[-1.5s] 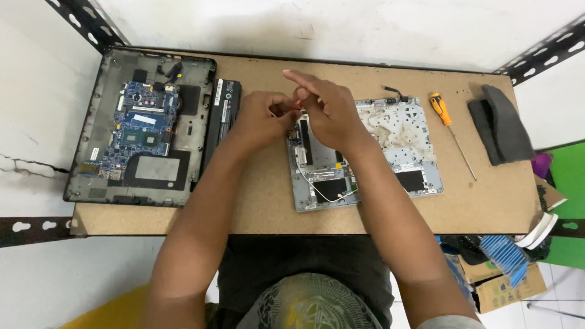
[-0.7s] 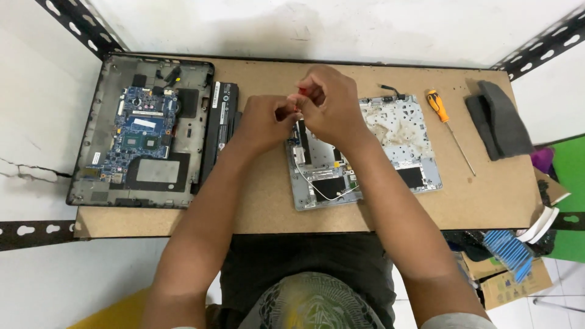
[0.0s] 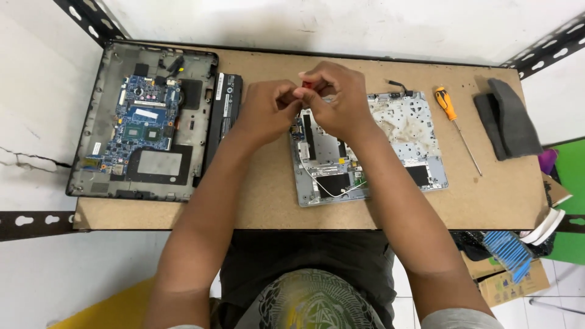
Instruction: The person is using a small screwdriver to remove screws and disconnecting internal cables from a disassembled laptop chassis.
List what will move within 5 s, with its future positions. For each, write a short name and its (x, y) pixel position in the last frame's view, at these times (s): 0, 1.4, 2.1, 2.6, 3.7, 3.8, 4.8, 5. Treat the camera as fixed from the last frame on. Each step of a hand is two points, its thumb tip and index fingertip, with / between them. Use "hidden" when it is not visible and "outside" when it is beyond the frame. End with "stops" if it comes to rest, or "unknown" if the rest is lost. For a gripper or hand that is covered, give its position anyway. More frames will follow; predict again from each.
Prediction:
small red-handled screwdriver: (306, 87) (308, 85) (296, 96) (304, 87) (309, 88) stops
right hand: (293, 87)/(300, 81) (301, 87)/(296, 78) (298, 86)/(292, 78) (303, 81)/(300, 74) (310, 82)/(309, 77) (312, 80)/(309, 77) (297, 90)/(302, 73) (300, 87)/(299, 75)

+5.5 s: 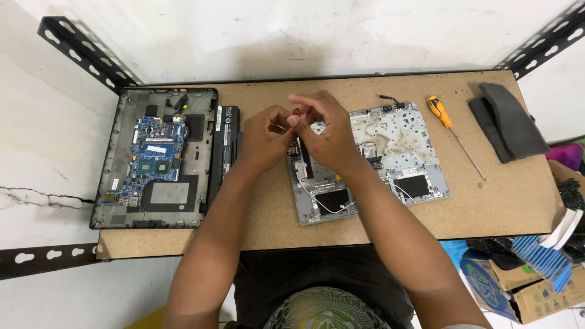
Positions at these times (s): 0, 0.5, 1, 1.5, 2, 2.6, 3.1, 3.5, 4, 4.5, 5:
left hand: (304, 127)/(299, 122) (302, 125)/(306, 118) (304, 125)/(306, 122) (307, 125)/(306, 120) (306, 127)/(303, 117) (299, 136)/(295, 125) (288, 135)/(294, 134) stops
right hand: (290, 116)/(291, 97) (299, 108)/(293, 96) (295, 113)/(292, 97) (295, 113)/(292, 100) (294, 116)/(294, 96) (295, 115)/(294, 100) (294, 116)/(294, 101) (293, 115)/(290, 105) (299, 116)/(297, 112) (287, 126)/(288, 110) (290, 122)/(289, 108)

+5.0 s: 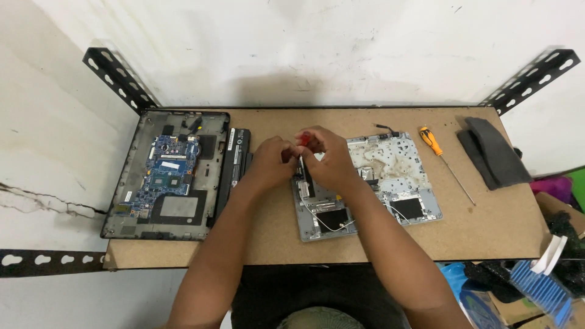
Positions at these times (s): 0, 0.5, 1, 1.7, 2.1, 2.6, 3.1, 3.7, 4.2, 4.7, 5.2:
small red-handled screwdriver: (305, 140) (307, 141) (307, 139) (309, 138) (311, 137) (315, 132) (306, 144) (302, 148) (308, 142) stops
left hand: (296, 159)/(298, 160) (294, 158)/(299, 159) (294, 157)/(297, 158) (294, 159)/(300, 158) (298, 161)/(300, 157) (283, 159)/(287, 156) (284, 172)/(287, 171) (281, 171)/(285, 167) (287, 172)/(292, 155) (285, 165)/(291, 153) (286, 162)/(297, 146)
right hand: (297, 146)/(297, 133) (302, 147)/(297, 131) (302, 145)/(299, 130) (302, 143)/(299, 129) (303, 142)/(302, 129) (307, 139)/(310, 117) (299, 151)/(297, 132) (294, 153)/(292, 137) (300, 147)/(298, 131) stops

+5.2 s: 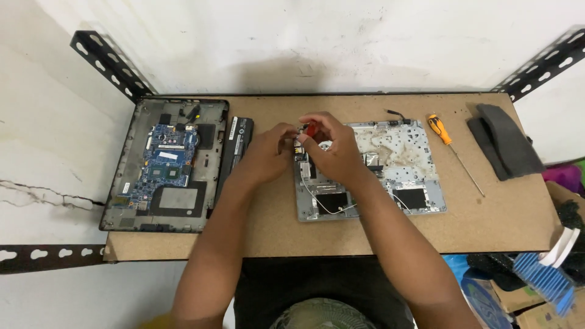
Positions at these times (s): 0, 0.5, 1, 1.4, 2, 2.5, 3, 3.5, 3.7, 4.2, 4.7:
black laptop battery: (234, 157) (234, 157) (244, 168) (243, 166) (250, 151) (241, 134) stops
left hand: (287, 151)/(299, 135) (287, 145)/(299, 134) (263, 146)/(252, 143) (255, 152)/(230, 131) (259, 147)/(233, 118) (287, 127)/(284, 122) (291, 130)/(301, 128) (291, 133)/(296, 132) (294, 141)/(299, 135) (302, 137)/(303, 143) (302, 138)/(304, 138)

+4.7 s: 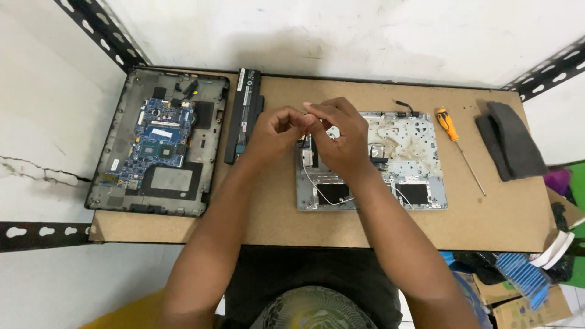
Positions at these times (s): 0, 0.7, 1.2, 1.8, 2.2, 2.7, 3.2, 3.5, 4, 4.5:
left hand: (310, 124)/(312, 124) (309, 135)/(307, 127) (311, 134)/(308, 129) (306, 133)/(306, 127) (306, 133)/(306, 127) (312, 134)/(311, 126) (309, 136)/(310, 130) (310, 134)/(307, 129) (312, 137)/(311, 129) (318, 136)/(309, 128)
right hand: (304, 115)/(305, 105) (297, 119)/(303, 112) (296, 116)/(301, 112) (295, 116)/(306, 115) (297, 117)/(308, 115) (303, 120)/(310, 117) (300, 122)/(311, 120) (304, 120)/(314, 118) (303, 121)/(307, 117) (302, 119)/(308, 113)

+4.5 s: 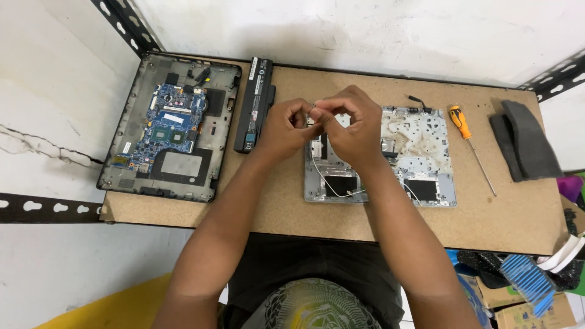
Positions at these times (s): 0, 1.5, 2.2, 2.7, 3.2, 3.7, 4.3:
small red-handled screwdriver: hidden hidden (319, 109) (322, 106) (324, 107) (325, 107) (333, 108)
left hand: (327, 127)/(318, 118) (321, 125)/(322, 115) (318, 120)/(323, 116) (318, 117)/(331, 113) (322, 123)/(320, 119) (320, 121)/(325, 119) (321, 125)/(325, 114)
right hand: (313, 107)/(319, 101) (312, 108)/(321, 103) (319, 103)/(318, 95) (316, 106)/(317, 92) (313, 109)/(322, 92) (320, 106)/(315, 89) (324, 107)/(320, 86)

